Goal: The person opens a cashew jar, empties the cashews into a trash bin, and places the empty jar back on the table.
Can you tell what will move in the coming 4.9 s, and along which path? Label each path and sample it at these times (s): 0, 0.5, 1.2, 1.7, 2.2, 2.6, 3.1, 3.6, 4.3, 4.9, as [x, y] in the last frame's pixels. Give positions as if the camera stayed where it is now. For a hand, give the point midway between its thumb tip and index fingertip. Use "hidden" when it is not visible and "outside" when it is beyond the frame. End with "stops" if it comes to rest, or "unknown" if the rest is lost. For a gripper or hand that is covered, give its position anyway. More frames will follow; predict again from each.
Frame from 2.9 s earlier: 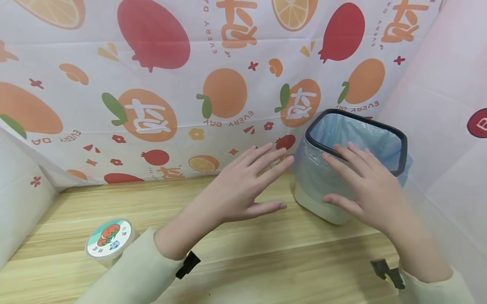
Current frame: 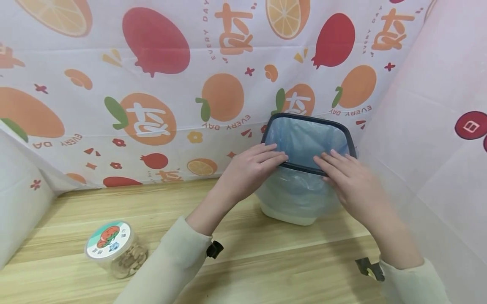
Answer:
trash bin with blue liner: [302, 169] [287, 168] [268, 169] [257, 170] [246, 170] [237, 170] [225, 172] [215, 175] stops
left hand: [270, 164] [256, 164] [235, 165] [222, 167] [211, 169] [201, 171] [186, 175] [174, 179] [171, 179] [112, 201]
right hand: [307, 169] [293, 170] [275, 171] [264, 171] [252, 171] [244, 171] [231, 174] [219, 176] [216, 175] [168, 235]

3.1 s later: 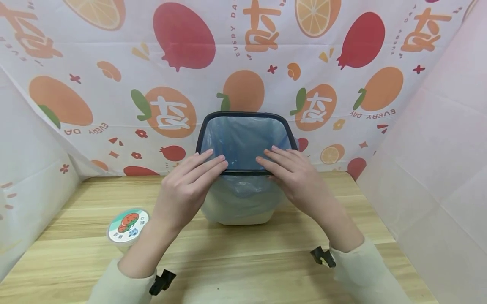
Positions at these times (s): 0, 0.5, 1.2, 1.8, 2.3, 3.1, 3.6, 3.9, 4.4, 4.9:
trash bin with blue liner: [244, 169] [235, 171] stops
clear plastic cashew jar: [132, 242] [132, 242] [132, 242] [132, 242] [132, 242] [146, 238] [160, 240] [166, 246] [169, 247] [177, 243]
round jar lid with printed label: [129, 225] [129, 225] [129, 225] [129, 225] [129, 225] [135, 226] [138, 233] [142, 240] [146, 240] [153, 237]
left hand: [208, 170] [196, 172] [194, 172] [139, 190] [140, 206] [139, 225] [147, 230] [153, 238] [159, 238] [164, 238]
right hand: [250, 171] [239, 172] [236, 172] [189, 226] [141, 232] [128, 237] [145, 240] [154, 245] [153, 250] [166, 247]

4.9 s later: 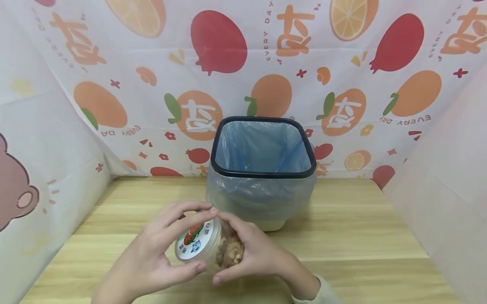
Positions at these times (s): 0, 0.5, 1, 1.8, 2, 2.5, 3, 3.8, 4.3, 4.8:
clear plastic cashew jar: [222, 246] [235, 245] [252, 235] stops
round jar lid with printed label: [198, 238] [203, 236] [224, 222] [230, 220] [229, 219] [229, 222] [231, 223] [232, 222] [235, 220] [240, 219]
left hand: [202, 239] [219, 242] [231, 236] [235, 234] [234, 231] [234, 230] [233, 228] stops
right hand: [198, 248] [218, 245] [234, 239] [235, 235] [234, 235] [230, 239] [228, 241] stops

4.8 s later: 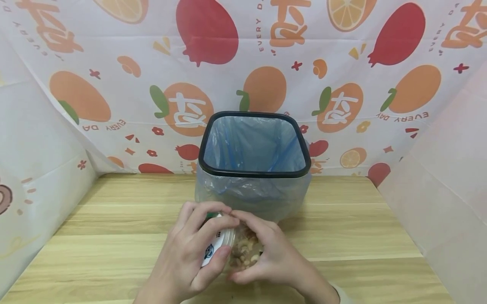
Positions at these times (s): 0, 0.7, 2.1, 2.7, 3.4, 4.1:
round jar lid with printed label: [217, 241] [217, 242] [214, 236] [211, 230] [212, 243] [211, 241]
left hand: [220, 233] [217, 229] [217, 238] [216, 229] [215, 243] [215, 243]
right hand: [213, 247] [211, 246] [220, 243] [217, 237] [220, 250] [220, 248]

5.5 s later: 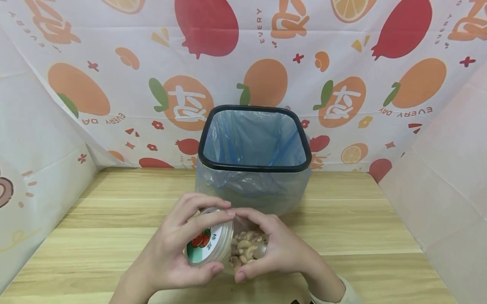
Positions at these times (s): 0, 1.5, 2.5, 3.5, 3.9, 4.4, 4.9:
left hand: [217, 241] [213, 233] [216, 242] [217, 243] [216, 229] stops

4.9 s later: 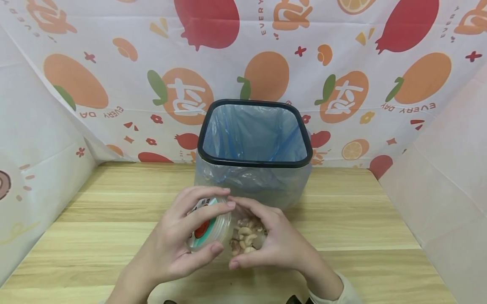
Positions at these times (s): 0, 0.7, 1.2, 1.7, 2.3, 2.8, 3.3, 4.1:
clear plastic cashew jar: [238, 231] [236, 224] [231, 221] [236, 218] [242, 214] [243, 212] stops
round jar lid with printed label: [208, 225] [203, 217] [188, 213] [174, 204] [167, 197] [171, 199] [170, 199] [169, 203]
left hand: [217, 225] [210, 212] [185, 199] [167, 188] [170, 188] [174, 195] [174, 197] [172, 201]
right hand: [216, 233] [218, 226] [220, 225] [224, 222] [230, 218] [232, 215] stops

